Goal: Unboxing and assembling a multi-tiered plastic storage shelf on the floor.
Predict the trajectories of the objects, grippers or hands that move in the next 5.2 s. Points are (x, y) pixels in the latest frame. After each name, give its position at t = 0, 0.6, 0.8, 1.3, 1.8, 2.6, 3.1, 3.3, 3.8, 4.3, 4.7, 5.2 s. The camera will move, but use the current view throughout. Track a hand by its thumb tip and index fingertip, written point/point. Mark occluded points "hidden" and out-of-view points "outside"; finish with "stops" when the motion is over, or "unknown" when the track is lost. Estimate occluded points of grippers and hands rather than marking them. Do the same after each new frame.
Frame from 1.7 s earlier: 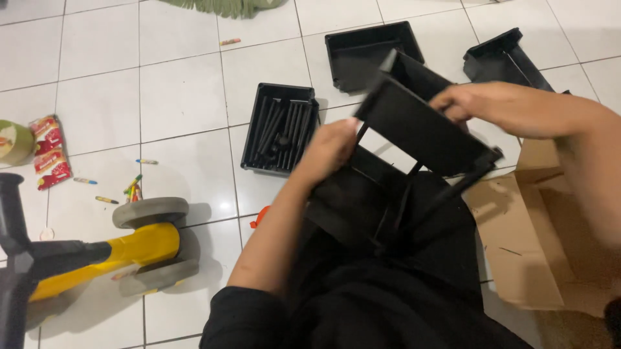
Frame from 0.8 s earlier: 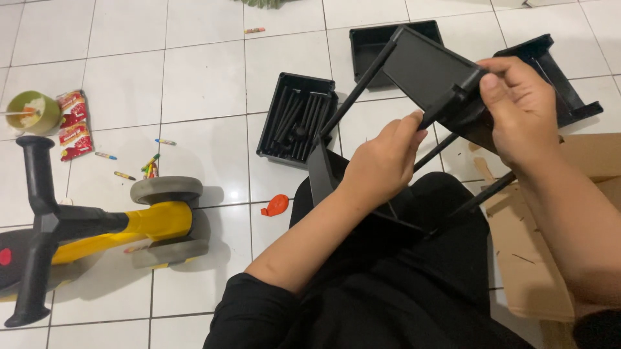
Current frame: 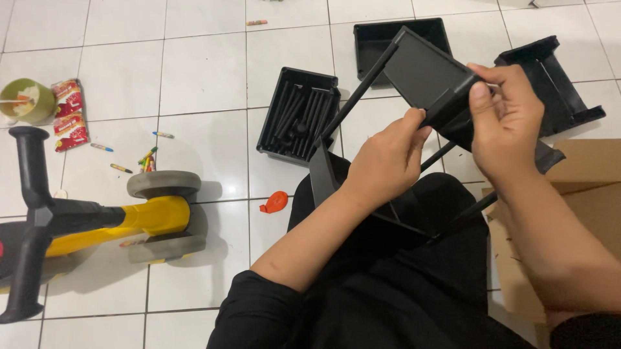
black tiered shelf assembly: (417, 136) (418, 126) (420, 111) (457, 151) (440, 149) (429, 128) (419, 108) (420, 109) (419, 114) (486, 98) (452, 105) (438, 112)
left hand: (427, 132)/(422, 115) (391, 104)/(388, 94) (360, 70)/(361, 64) (432, 127)/(423, 126) (448, 134)/(427, 149) (395, 62)/(384, 93) (451, 134)/(429, 113) (447, 125)/(434, 114) (447, 115)/(435, 108) (411, 101)/(407, 96) (373, 133)/(374, 122) (405, 87)/(392, 56)
right hand: (474, 85)/(471, 79) (431, 131)/(455, 59) (515, 164)/(508, 108) (501, 127)/(526, 102) (495, 109)/(491, 88) (496, 79)/(479, 45) (497, 87)/(505, 62) (497, 78)/(498, 64) (488, 64)/(486, 52) (420, 78)/(422, 61) (402, 110)/(406, 97) (495, 108)/(519, 83)

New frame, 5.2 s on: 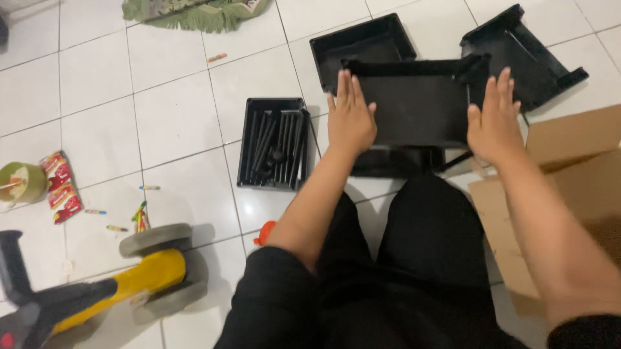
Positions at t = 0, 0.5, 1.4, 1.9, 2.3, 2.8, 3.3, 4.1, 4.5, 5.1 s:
black tiered shelf assembly: (415, 114) (407, 114) (407, 112) (411, 119) (421, 115) (406, 113) (413, 119) (406, 117) (389, 164) (389, 164)
black plastic shelf tray: (524, 58) (524, 58) (524, 58) (524, 58) (524, 58) (524, 58) (510, 62) outside outside (446, 28)
left hand: (371, 100)/(350, 71) (357, 96)/(339, 71) (350, 103)/(342, 73) (364, 41)/(340, 15) (361, 39)/(325, 3) (382, 135)/(359, 110) (346, 111)/(343, 103) (355, 123)/(339, 112) (369, 59)/(353, 34) (359, 75)/(345, 36)
right hand: (472, 102)/(494, 71) (462, 93)/(486, 55) (461, 27)/outside (455, 43)/(475, 16) (500, 46)/outside (484, 62)/(487, 40) (481, 97)/(499, 84) (507, 2)/outside outside (570, 42)/(508, 68)

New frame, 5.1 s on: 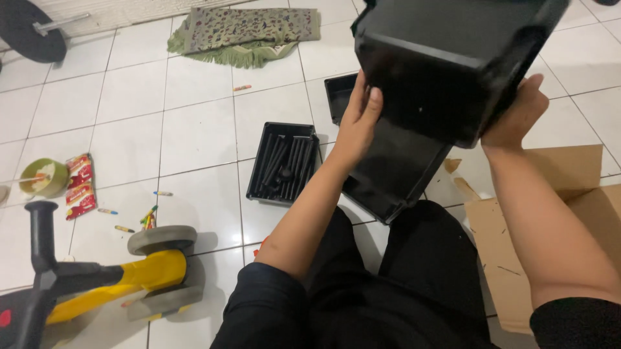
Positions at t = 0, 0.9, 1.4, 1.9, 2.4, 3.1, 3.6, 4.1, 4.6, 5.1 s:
black tiered shelf assembly: (393, 174) (393, 174) (383, 179) (412, 130) (412, 130) (412, 130) (412, 130) (412, 130) (427, 124) (428, 119)
black plastic shelf tray: (446, 63) (422, 119) (438, 121) (459, 183) (420, 242) (395, 188) stops
black plastic rod: hidden hidden hidden hidden hidden (346, 61) (409, 69) (416, 63) (381, 52) (385, 43)
black plastic rod: hidden hidden hidden hidden hidden (343, 67) (397, 70) (316, 84) (325, 112) (339, 85)
black plastic rod: hidden hidden hidden hidden hidden (340, 67) (393, 69) (313, 86) (322, 113) (327, 89)
left hand: (377, 91)/(366, 65) (376, 146)/(363, 130) (355, 171)/(351, 156) (284, 179)/(278, 173) (285, 181)/(276, 174) (336, 115)/(334, 111) (370, 112)/(367, 109) (347, 111)/(348, 119) (349, 124)/(353, 137) (367, 116)/(360, 126)
right hand: (541, 81)/(496, 101) (398, 170)/(396, 140) (394, 166)/(393, 156) (438, 187)/(454, 153) (368, 236)/(368, 213) (350, 119)/(351, 123) (409, 75)/(406, 78) (414, 69)/(413, 67) (385, 47)/(389, 73) (386, 41)/(392, 65)

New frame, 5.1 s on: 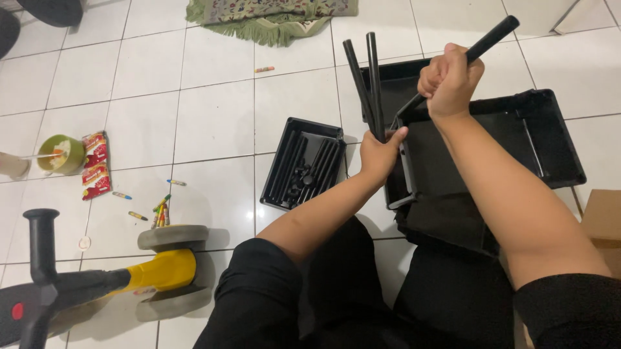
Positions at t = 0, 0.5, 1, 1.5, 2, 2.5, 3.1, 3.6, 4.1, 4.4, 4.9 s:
black tiered shelf assembly: (485, 145) (480, 148) (467, 170) (473, 185) (478, 178) (479, 171) (483, 178) (490, 180) (468, 169) (452, 160) (439, 137)
black plastic rod: (456, 68) (454, 51) (427, 18) (417, 59) (411, 140) stops
black plastic rod: (375, 85) (386, 82) (393, 75) (399, 84) (386, 94) (513, 154) (452, 171) (436, 194) (383, 162) (356, 79) (356, 79)
black plastic rod: (360, 89) (377, 85) (385, 76) (389, 84) (372, 93) (329, 132) (367, 137) (372, 133) (334, 96) (317, 90) outside
left hand: (405, 129)/(395, 137) (405, 144)/(394, 142) (398, 145)/(388, 139) (402, 152)/(394, 145) (399, 144)/(388, 148) (393, 149)/(380, 156) (410, 160)/(398, 175) (415, 156)/(405, 176) (360, 126)/(364, 147) (338, 140)/(344, 142) (486, 157)/(437, 146)
right hand: (449, 45)/(452, 78) (449, 39)/(451, 71) (417, 43)/(436, 64) (414, 62)/(412, 88) (406, 83)/(421, 90) (464, 152)/(466, 162) (420, 170)/(432, 192) (407, 177)/(407, 198) (360, 167)/(366, 183) (390, 138)/(389, 117) outside/(591, 145)

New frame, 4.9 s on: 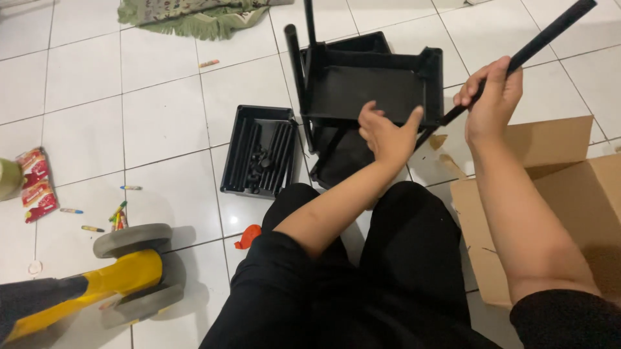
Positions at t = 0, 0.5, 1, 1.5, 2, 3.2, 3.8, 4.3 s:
black tiered shelf assembly: (374, 97) (358, 86) (366, 91) (360, 85) (403, 93) (371, 87) (375, 99) (376, 93)
black plastic rod: (514, 62) (459, 70) (419, 83) (409, 113) (375, 122) (323, 79) (332, 36) (332, 36)
black plastic rod: hidden hidden hidden hidden hidden (277, 145) (378, 116) (422, 106)
left hand: (413, 107)/(375, 106) (365, 110)/(345, 101) (354, 108)/(351, 114) (347, 104)/(343, 117) (368, 105)/(364, 110) (280, 181)/(276, 178) (341, 160)/(336, 146) (370, 120)/(367, 136)
right hand: (505, 61)/(484, 79) (433, 68)/(434, 94) (391, 90)/(404, 117) (389, 104)/(400, 126) (366, 117)/(367, 137) (307, 99)/(317, 91) (337, 132)/(340, 118) (399, 101)/(400, 102)

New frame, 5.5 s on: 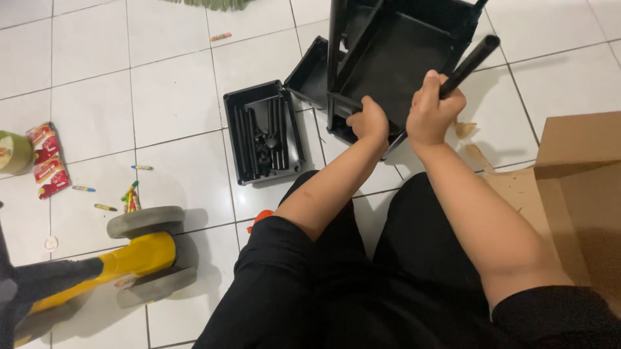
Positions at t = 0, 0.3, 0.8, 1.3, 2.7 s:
black tiered shelf assembly: (403, 68) (439, 102) (425, 116) (422, 119) (420, 144)
black plastic shelf tray: (310, 76) (310, 76) (310, 76) (335, 39) outside
black plastic rod: (454, 82) (384, 121) (357, 124) stops
left hand: (367, 100)/(358, 122) (359, 93)/(361, 107) (333, 96)/(339, 104) (319, 77)/(309, 68) outside/(398, 9)
right hand: (433, 74)/(428, 102) (376, 138)/(371, 124) (389, 150)/(387, 97) (371, 143)/(386, 100) outside

